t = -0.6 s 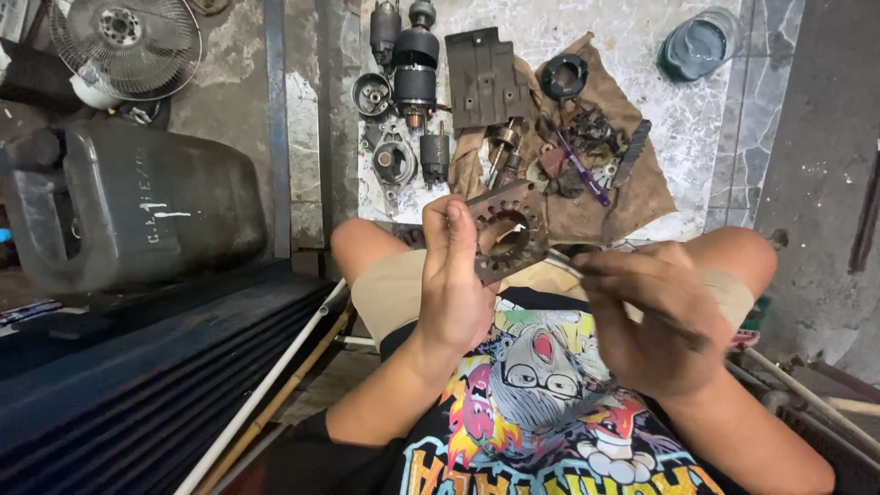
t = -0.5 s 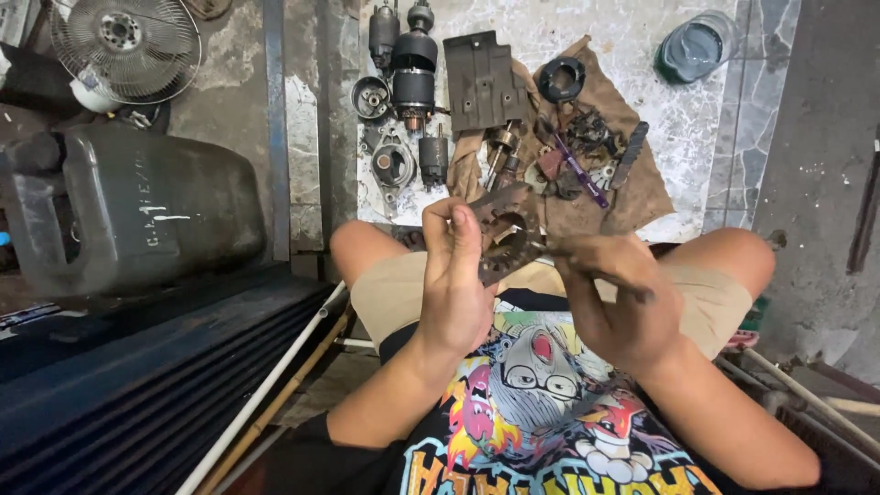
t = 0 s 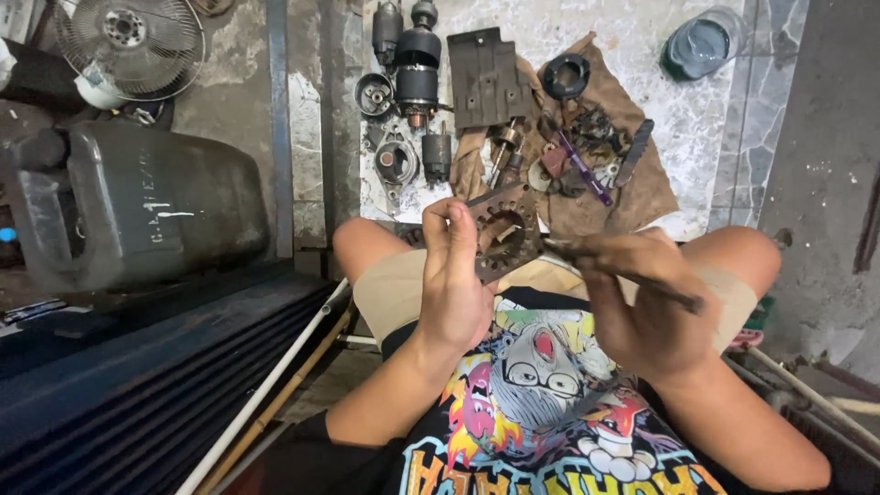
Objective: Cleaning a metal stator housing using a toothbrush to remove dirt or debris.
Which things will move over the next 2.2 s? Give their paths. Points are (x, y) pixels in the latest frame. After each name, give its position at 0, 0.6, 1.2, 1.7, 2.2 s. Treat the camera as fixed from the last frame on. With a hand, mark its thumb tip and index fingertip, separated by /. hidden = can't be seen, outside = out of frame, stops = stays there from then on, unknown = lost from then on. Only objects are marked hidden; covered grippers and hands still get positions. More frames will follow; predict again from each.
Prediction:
dirty dark toothbrush: (623, 275) (636, 301) (598, 268) (628, 277) (604, 274)
left hand: (449, 208)/(465, 211) (454, 210)/(474, 212) (465, 221)/(478, 209) (446, 212)/(469, 214) (449, 207)/(475, 212)
right hand: (586, 258)/(593, 269) (591, 277)/(608, 310) (571, 263)/(587, 255) (584, 263)/(594, 272) (576, 250)/(573, 258)

